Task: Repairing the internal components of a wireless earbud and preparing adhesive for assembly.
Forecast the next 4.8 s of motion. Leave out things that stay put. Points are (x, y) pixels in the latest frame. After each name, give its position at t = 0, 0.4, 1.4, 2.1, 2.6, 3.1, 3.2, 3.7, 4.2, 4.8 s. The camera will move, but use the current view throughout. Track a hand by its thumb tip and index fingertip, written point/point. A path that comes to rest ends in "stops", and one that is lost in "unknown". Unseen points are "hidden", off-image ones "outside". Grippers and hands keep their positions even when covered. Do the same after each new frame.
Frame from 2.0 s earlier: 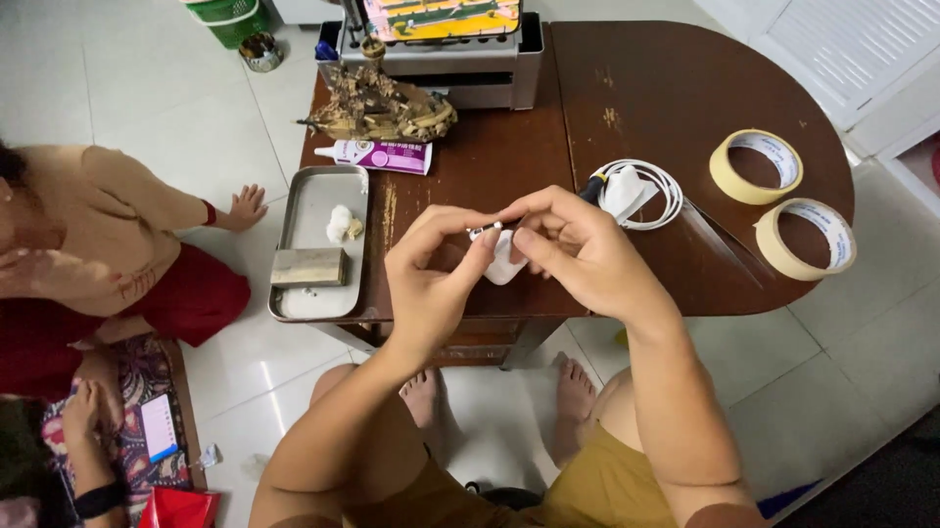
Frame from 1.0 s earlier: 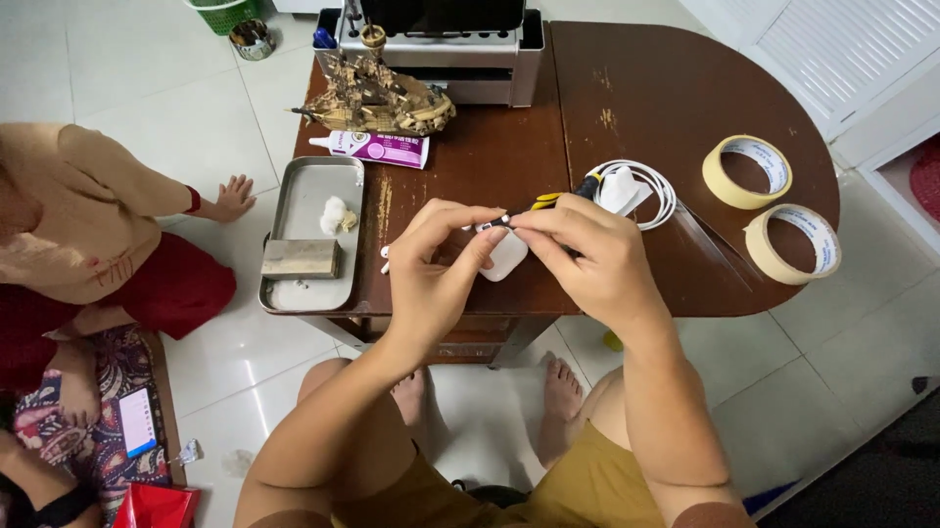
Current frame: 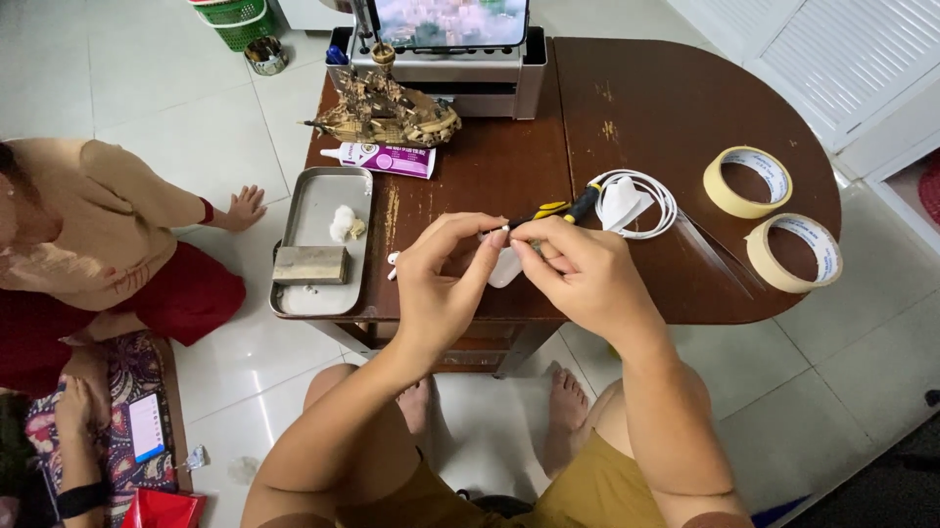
opened white wireless earbud with exposed internals: (495, 232) (499, 232) (506, 242) (510, 244) (510, 245) (509, 246) (509, 244) stops
left hand: (497, 233)/(501, 222) (498, 234)/(503, 222) (519, 251)/(513, 233) (518, 250)/(513, 233) (512, 254)/(511, 232) (511, 254)/(510, 236) (511, 253)/(510, 236) stops

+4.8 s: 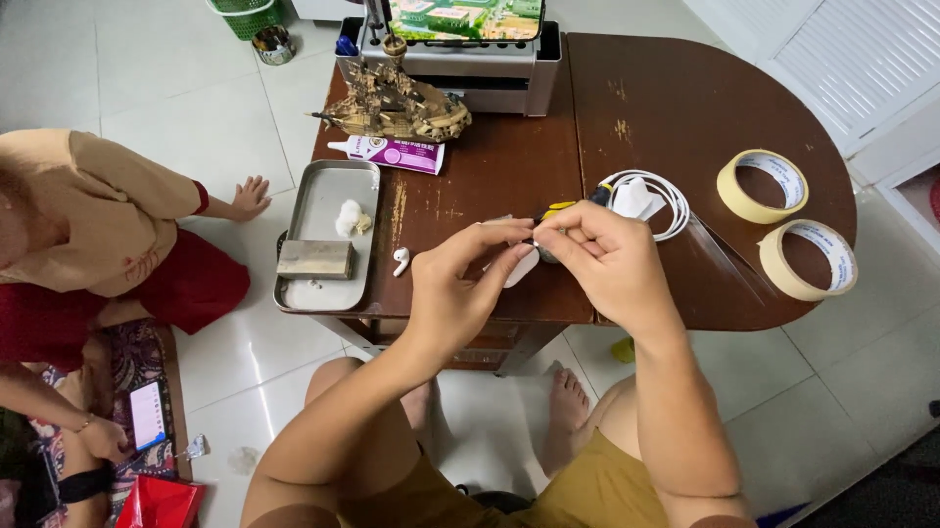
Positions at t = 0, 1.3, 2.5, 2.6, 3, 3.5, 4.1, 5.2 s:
left hand: (524, 245)/(529, 230) (529, 251)/(534, 240) stops
right hand: (544, 234)/(540, 237) (556, 239)/(555, 236) (548, 249)/(536, 254) (550, 250)/(536, 254) (550, 257)/(535, 260) (554, 253)/(539, 257) (548, 237)/(540, 237) (542, 233)/(537, 236)

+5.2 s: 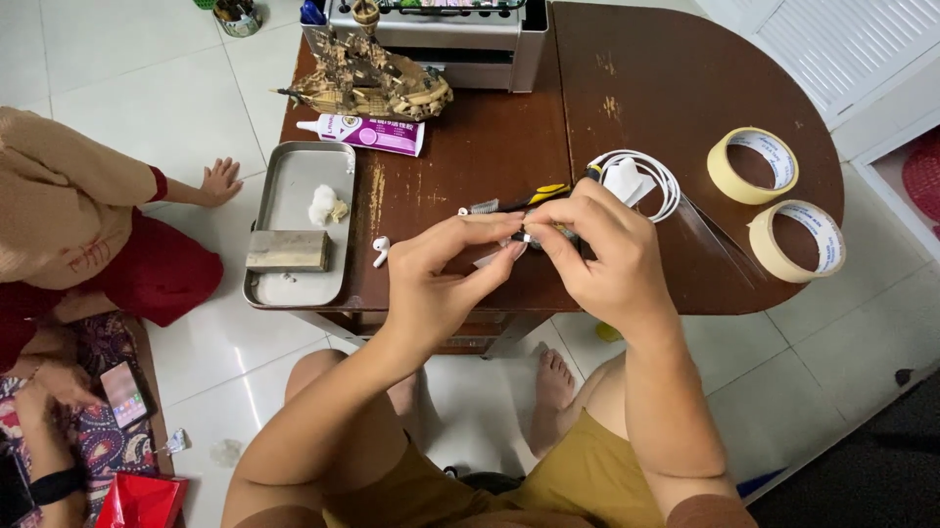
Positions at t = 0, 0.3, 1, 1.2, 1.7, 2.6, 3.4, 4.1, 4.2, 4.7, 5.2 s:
opened white wireless earbud with exposed internals: (519, 238) (517, 237) (520, 236) (518, 236) (515, 238) (508, 228) (498, 222) (498, 225) (499, 225) (503, 232) (504, 236)
left hand: (517, 244)/(518, 225) (518, 244)/(517, 223) (519, 239)/(522, 225) (520, 238)/(520, 227) (522, 242)/(521, 228) (511, 229)/(516, 221) (498, 226)/(502, 210) (506, 230)/(502, 201) (507, 231)/(502, 204) (516, 240)/(503, 218) (520, 246)/(510, 224)

